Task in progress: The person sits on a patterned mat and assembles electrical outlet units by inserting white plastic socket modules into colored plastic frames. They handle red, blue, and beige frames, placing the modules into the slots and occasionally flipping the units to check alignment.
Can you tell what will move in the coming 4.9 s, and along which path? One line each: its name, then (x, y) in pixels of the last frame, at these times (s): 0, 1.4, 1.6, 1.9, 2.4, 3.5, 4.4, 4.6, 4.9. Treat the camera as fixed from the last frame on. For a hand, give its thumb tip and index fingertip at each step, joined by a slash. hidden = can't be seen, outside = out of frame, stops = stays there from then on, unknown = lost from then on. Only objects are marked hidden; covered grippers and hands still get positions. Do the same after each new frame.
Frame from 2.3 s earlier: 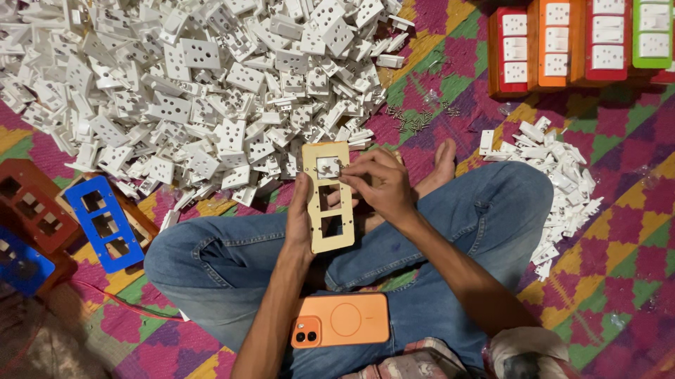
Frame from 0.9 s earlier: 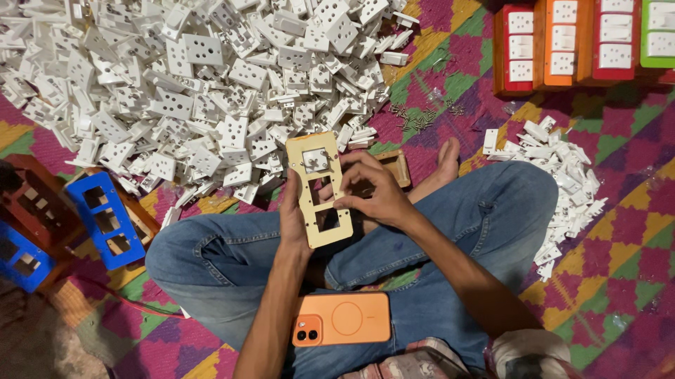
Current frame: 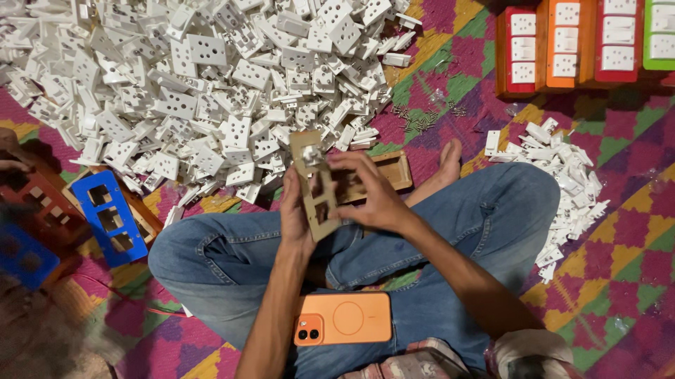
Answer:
light blue faceplate with beige back and fitted socket: (315, 185) (287, 151) (262, 152) (293, 158) (277, 155) (339, 168) (340, 169) (335, 168) (334, 170)
left hand: (290, 174)/(307, 160) (265, 175)/(232, 161) (242, 178)/(214, 168) (270, 179)/(248, 166) (256, 177)/(234, 167) (322, 181)/(304, 166) (331, 182)/(302, 171) (327, 181)/(296, 170) (326, 182)/(295, 173)
right hand: (331, 219)/(334, 169) (370, 139)/(368, 127) (342, 131)/(347, 106) (333, 123)/(342, 103) (331, 131)/(336, 106) (348, 177)/(353, 162) (344, 178)/(344, 169) (380, 140)/(382, 134) (415, 119)/(420, 111)

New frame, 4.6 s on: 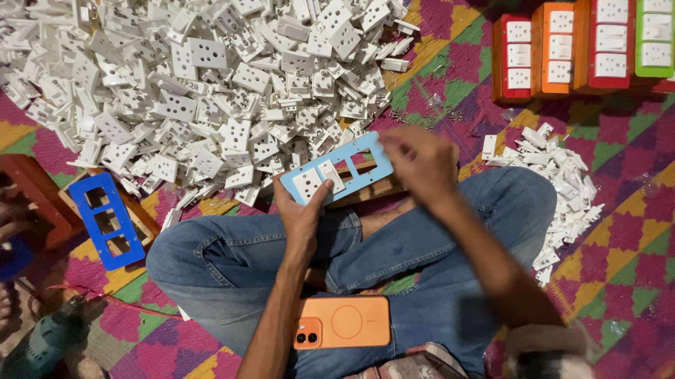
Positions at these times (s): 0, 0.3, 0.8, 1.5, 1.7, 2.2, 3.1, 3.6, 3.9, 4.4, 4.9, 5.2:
light blue faceplate with beige back and fitted socket: (336, 171) (335, 173) (339, 174) (337, 178) (336, 180) (333, 181) (340, 179) (345, 169) (346, 170) (363, 176) (300, 158) (300, 160)
small white switch module: (330, 176) (330, 177) (333, 179) (333, 181) (333, 181) (333, 182) (337, 180) (340, 171) (342, 172) (346, 188) (303, 171) (305, 172)
left hand: (329, 183)/(298, 172) (327, 184)/(297, 175) (331, 186)/(296, 170) (333, 188)/(300, 177) (334, 188)/(300, 177) (334, 187)/(302, 177) (337, 191)/(306, 177) (343, 189)/(293, 160) (354, 196)/(331, 162) (361, 208)/(339, 179) (288, 180)/(287, 168) (280, 175)/(301, 161)
right hand: (382, 143)/(383, 137) (415, 123)/(419, 116) (405, 128)/(410, 121) (377, 133)/(377, 127) (348, 173)/(347, 165) (339, 181)/(337, 172) (346, 175)/(358, 143) (382, 130)/(375, 137) (384, 131)/(377, 140) (389, 132)/(379, 147) (461, 111)/(464, 105) (451, 111)/(461, 108)

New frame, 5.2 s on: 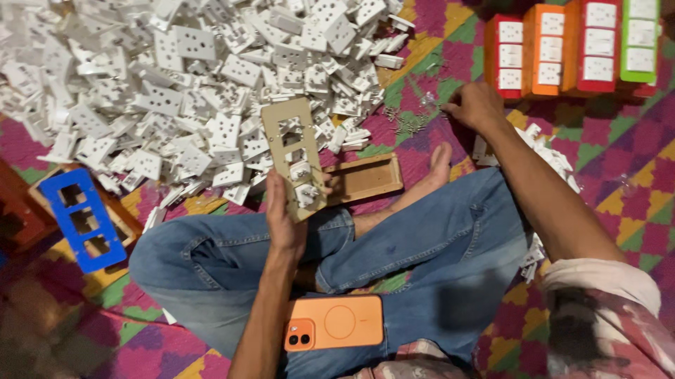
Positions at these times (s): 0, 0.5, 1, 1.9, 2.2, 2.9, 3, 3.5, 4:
light blue faceplate with beige back and fitted socket: (295, 159) (296, 163) (294, 163) (318, 164) (318, 165) (322, 165) stops
small white switch module: (301, 172) (300, 174) (298, 173) (320, 175) (319, 175) (323, 175) stops
left hand: (275, 174)/(296, 160) (271, 177)/(307, 164) (269, 176)/(309, 163) (293, 176)/(313, 167) (293, 175)/(313, 167) (298, 176)/(313, 173) (298, 176)/(313, 172) (297, 176)/(316, 170) (298, 175)/(323, 166)
right hand: (445, 108)/(454, 105) (445, 108)/(450, 103) (454, 87)/(463, 82) (337, 178)/(336, 168) (338, 179)/(337, 168) (342, 178)/(338, 167) (341, 179)/(339, 168) stops

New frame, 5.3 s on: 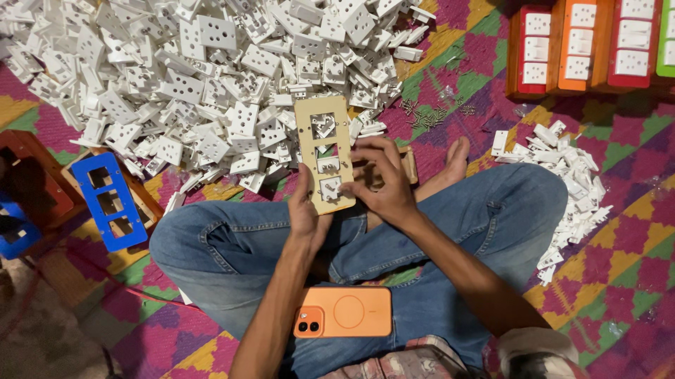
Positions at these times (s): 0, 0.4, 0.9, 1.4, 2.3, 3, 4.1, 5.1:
light blue faceplate with beige back and fitted socket: (325, 154) (316, 153) (317, 154) (318, 151) (317, 154) (347, 153) (333, 169) (332, 171)
small white switch module: (328, 164) (319, 162) (321, 164) (322, 163) (320, 165) (345, 164) (335, 180) (334, 182)
left hand: (298, 167)/(327, 155) (288, 166)/(320, 152) (290, 166)/(321, 152) (292, 167)/(321, 153) (291, 166)/(319, 152) (328, 176)/(312, 159) (343, 180)/(312, 158) (342, 182)/(307, 156)
right hand: (343, 187)/(352, 161) (339, 202)/(342, 165) (342, 196)/(346, 176) (343, 191)/(345, 166) (342, 190)/(342, 171) (352, 179)/(349, 151) (420, 110)/(423, 103) (414, 110)/(416, 104)

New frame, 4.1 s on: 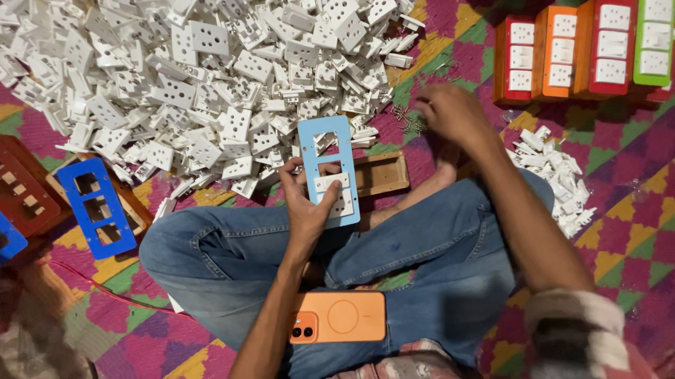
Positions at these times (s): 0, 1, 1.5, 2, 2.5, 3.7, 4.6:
light blue faceplate with beige back and fitted socket: (329, 172) (328, 174) (333, 172) (334, 172) (334, 171) (363, 182) (305, 159)
small white switch module: (331, 182) (330, 184) (334, 184) (334, 184) (335, 185) (371, 183) (307, 155)
left hand: (339, 183)/(307, 161) (338, 184)/(303, 159) (343, 183)/(310, 159) (342, 183)/(309, 158) (342, 183)/(311, 159) (383, 219)/(372, 170) (283, 173)/(297, 157)
right hand: (413, 112)/(416, 105) (407, 112)/(409, 106) (358, 183)/(355, 179) (354, 184)/(354, 178) (353, 183)/(358, 173) (393, 170)/(380, 161) (463, 110)/(465, 105)

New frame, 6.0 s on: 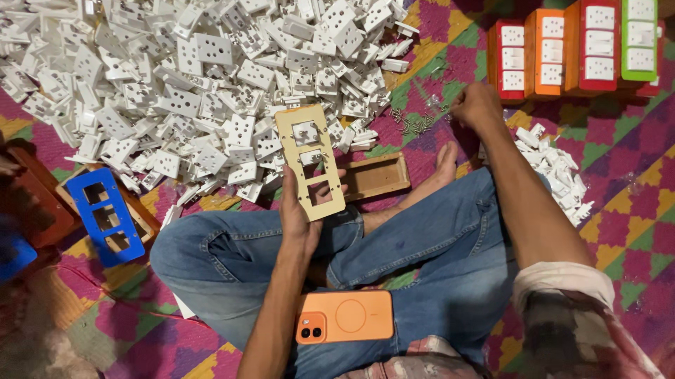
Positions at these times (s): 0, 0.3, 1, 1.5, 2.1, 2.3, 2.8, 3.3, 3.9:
light blue faceplate with beige back and fitted socket: (310, 162) (315, 161) (332, 170) (333, 170) (332, 168) (325, 166) (322, 165) (320, 164) (310, 159)
small white switch module: (310, 158) (315, 157) (333, 164) (334, 165) (333, 163) (326, 160) (323, 160) (322, 159) (311, 154)
left hand: (283, 168)/(317, 155) (287, 167)/(320, 155) (307, 170)/(338, 166) (309, 169)/(335, 166) (306, 169)/(338, 166) (299, 168)/(328, 161) (296, 169)/(324, 159) (292, 167)/(324, 157) (282, 167)/(313, 154)
right hand: (455, 108)/(457, 107) (431, 101)/(431, 91) (352, 168)/(352, 159) (350, 168)/(352, 159) (347, 176)/(357, 156) (344, 192)/(346, 165) (342, 195)/(348, 169) (342, 201)/(342, 159) (355, 345)/(342, 290)

